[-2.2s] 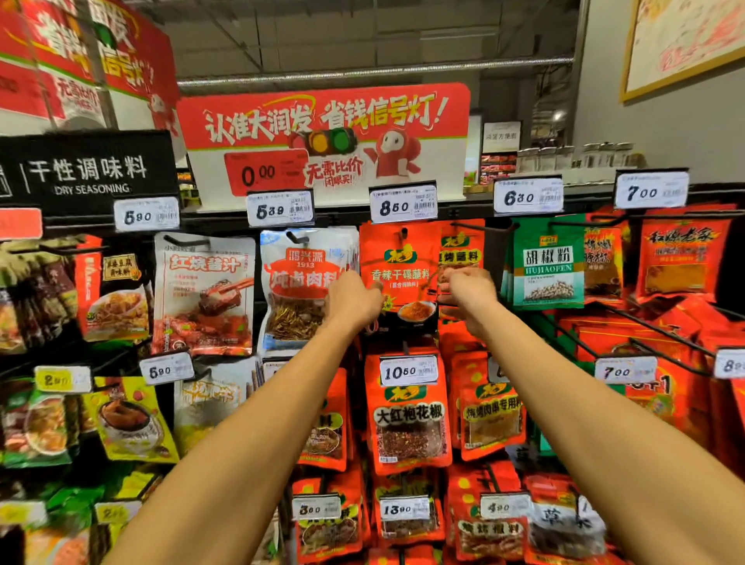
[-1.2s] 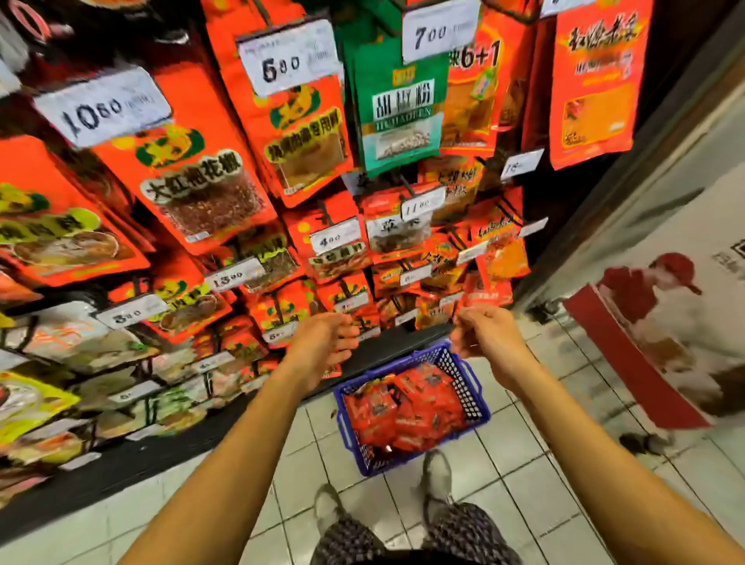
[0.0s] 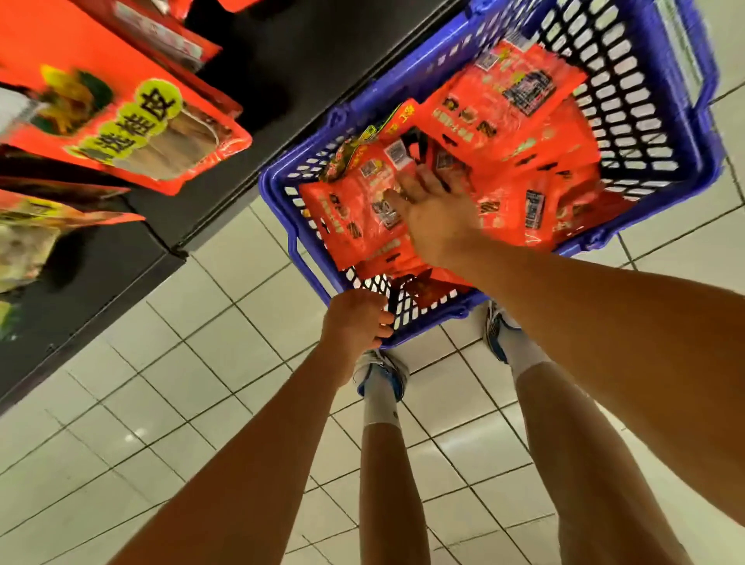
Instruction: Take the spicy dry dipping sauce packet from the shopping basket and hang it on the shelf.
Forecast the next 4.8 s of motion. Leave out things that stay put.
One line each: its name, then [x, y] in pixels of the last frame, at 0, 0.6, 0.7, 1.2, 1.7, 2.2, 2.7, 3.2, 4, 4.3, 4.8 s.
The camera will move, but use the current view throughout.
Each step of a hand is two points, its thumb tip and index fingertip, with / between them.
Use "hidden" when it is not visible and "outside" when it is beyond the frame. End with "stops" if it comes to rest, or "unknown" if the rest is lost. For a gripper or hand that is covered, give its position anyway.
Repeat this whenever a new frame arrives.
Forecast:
red spicy dipping sauce packet: [361, 207] [367, 201] [373, 200] [399, 197] [409, 221] [400, 232] [377, 230] hidden hidden hidden hidden
red spicy dipping sauce packet: [501, 99] [501, 99] [501, 99] [501, 99] [482, 112] [491, 108] [516, 154] hidden hidden hidden hidden
left hand: [381, 300]/[385, 301] [388, 272]/[398, 271] [378, 275]/[393, 270] [404, 242]/[397, 199] [400, 247]/[396, 224] [396, 244]/[386, 225] [372, 235]/[379, 215] unknown
right hand: [414, 230]/[386, 187] [410, 255]/[389, 192] [408, 235]/[390, 193] [450, 210]/[443, 213] [499, 172]/[507, 88] [528, 132]/[512, 113] [597, 64]/[560, 85] unknown

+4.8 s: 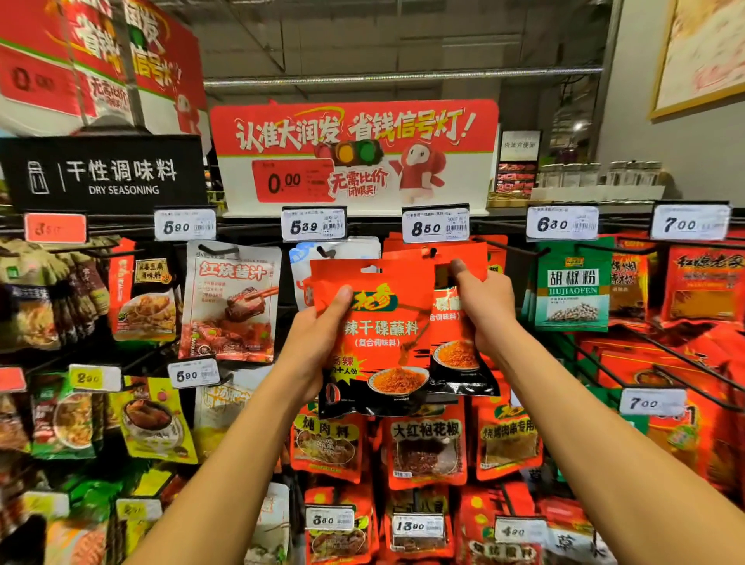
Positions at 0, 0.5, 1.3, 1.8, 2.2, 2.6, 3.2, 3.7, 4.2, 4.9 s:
red spicy dipping sauce packet: [372, 335] [433, 318] [434, 320] [425, 291] [428, 293] [430, 312] [430, 312] hidden hidden hidden
red spicy dipping sauce packet: [454, 317] [479, 320] hidden hidden hidden hidden hidden hidden hidden hidden
left hand: [353, 291]/[360, 302] [411, 271]/[416, 285] [409, 316]/[391, 305] [405, 291]/[393, 303] [406, 295]/[387, 301] [409, 319]/[418, 327] outside outside outside outside
right hand: [455, 259]/[450, 279] [463, 253]/[463, 272] [461, 299]/[473, 299] [440, 287]/[451, 300] [446, 284]/[460, 296] [502, 317]/[497, 325] outside outside outside outside

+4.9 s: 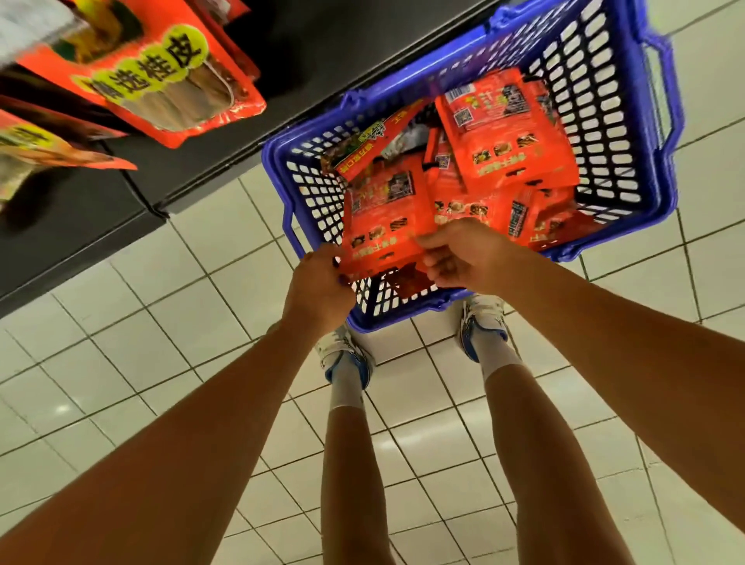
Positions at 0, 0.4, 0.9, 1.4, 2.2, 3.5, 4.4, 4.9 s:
red spicy dipping sauce packet: [388, 215] [410, 216] [369, 228] [364, 251] hidden hidden hidden hidden
red spicy dipping sauce packet: hidden [431, 222] [431, 205] [464, 226] hidden hidden hidden hidden
left hand: [344, 292]/[348, 254] [376, 240]/[374, 220] [386, 209]/[383, 193] [382, 222]/[389, 214] unknown
right hand: [416, 244]/[417, 250] [464, 187]/[449, 216] [439, 216]/[434, 186] [481, 196]/[477, 187] unknown

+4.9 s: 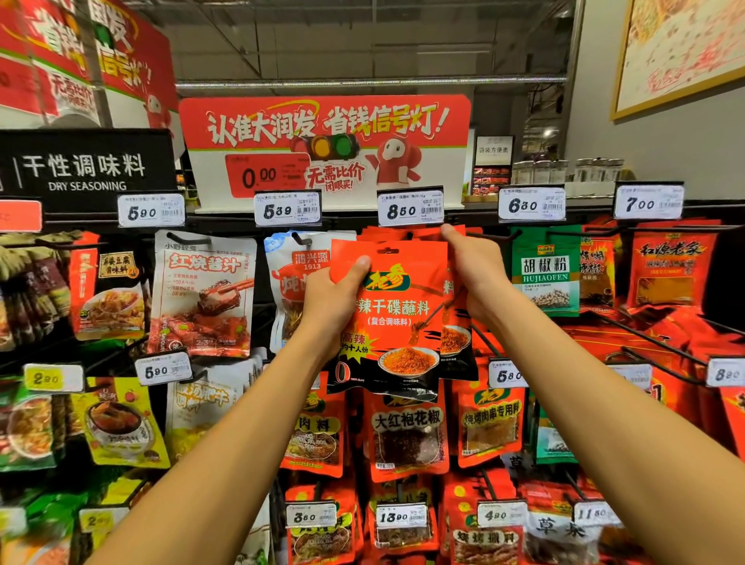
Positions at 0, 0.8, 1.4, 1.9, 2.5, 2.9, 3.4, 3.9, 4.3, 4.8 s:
red spicy dipping sauce packet: [390, 317] [410, 305] [409, 296] [402, 278] [401, 296] stops
left hand: [368, 260]/[368, 272] [391, 246]/[390, 260] [386, 286]/[387, 302] [383, 269]/[369, 282] [405, 333]/[417, 339] [493, 555]/[504, 559] outside outside outside outside
right hand: [437, 229]/[433, 246] [437, 236]/[442, 259] [424, 288]/[431, 292] [414, 267]/[429, 280] [529, 333]/[525, 340] outside outside outside outside outside

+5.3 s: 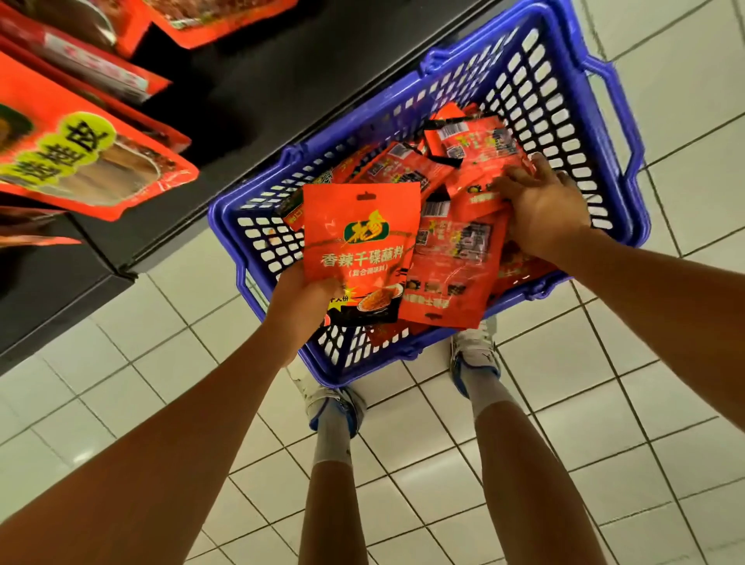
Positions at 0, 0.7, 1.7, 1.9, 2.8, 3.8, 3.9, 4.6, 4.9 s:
red spicy dipping sauce packet: [361, 250] [309, 208] hidden hidden hidden hidden hidden hidden hidden
red spicy dipping sauce packet: [481, 163] [484, 212] hidden hidden hidden hidden hidden hidden hidden
left hand: [346, 287]/[347, 268] [368, 224]/[376, 215] unknown
right hand: [503, 209]/[496, 174] [466, 121]/[470, 149] unknown

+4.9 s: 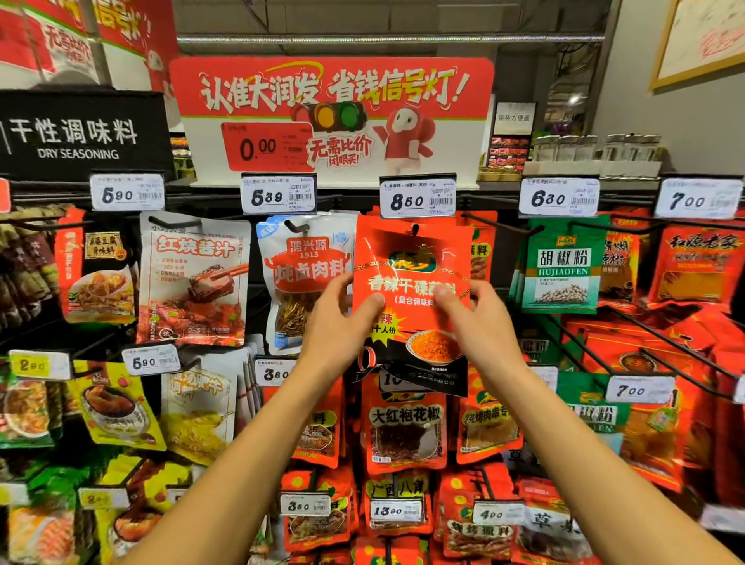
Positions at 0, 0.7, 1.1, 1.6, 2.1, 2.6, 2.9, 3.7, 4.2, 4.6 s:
red spicy dipping sauce packet: [413, 303] [410, 270] [408, 284] [408, 284] hidden hidden hidden hidden hidden hidden
left hand: [382, 293]/[366, 276] [391, 273]/[375, 281] [377, 281]/[381, 281] [476, 523]/[489, 532] outside outside outside outside outside outside
right hand: [438, 284]/[446, 285] [425, 263]/[437, 275] [488, 282]/[481, 294] [604, 551]/outside outside outside outside outside outside outside

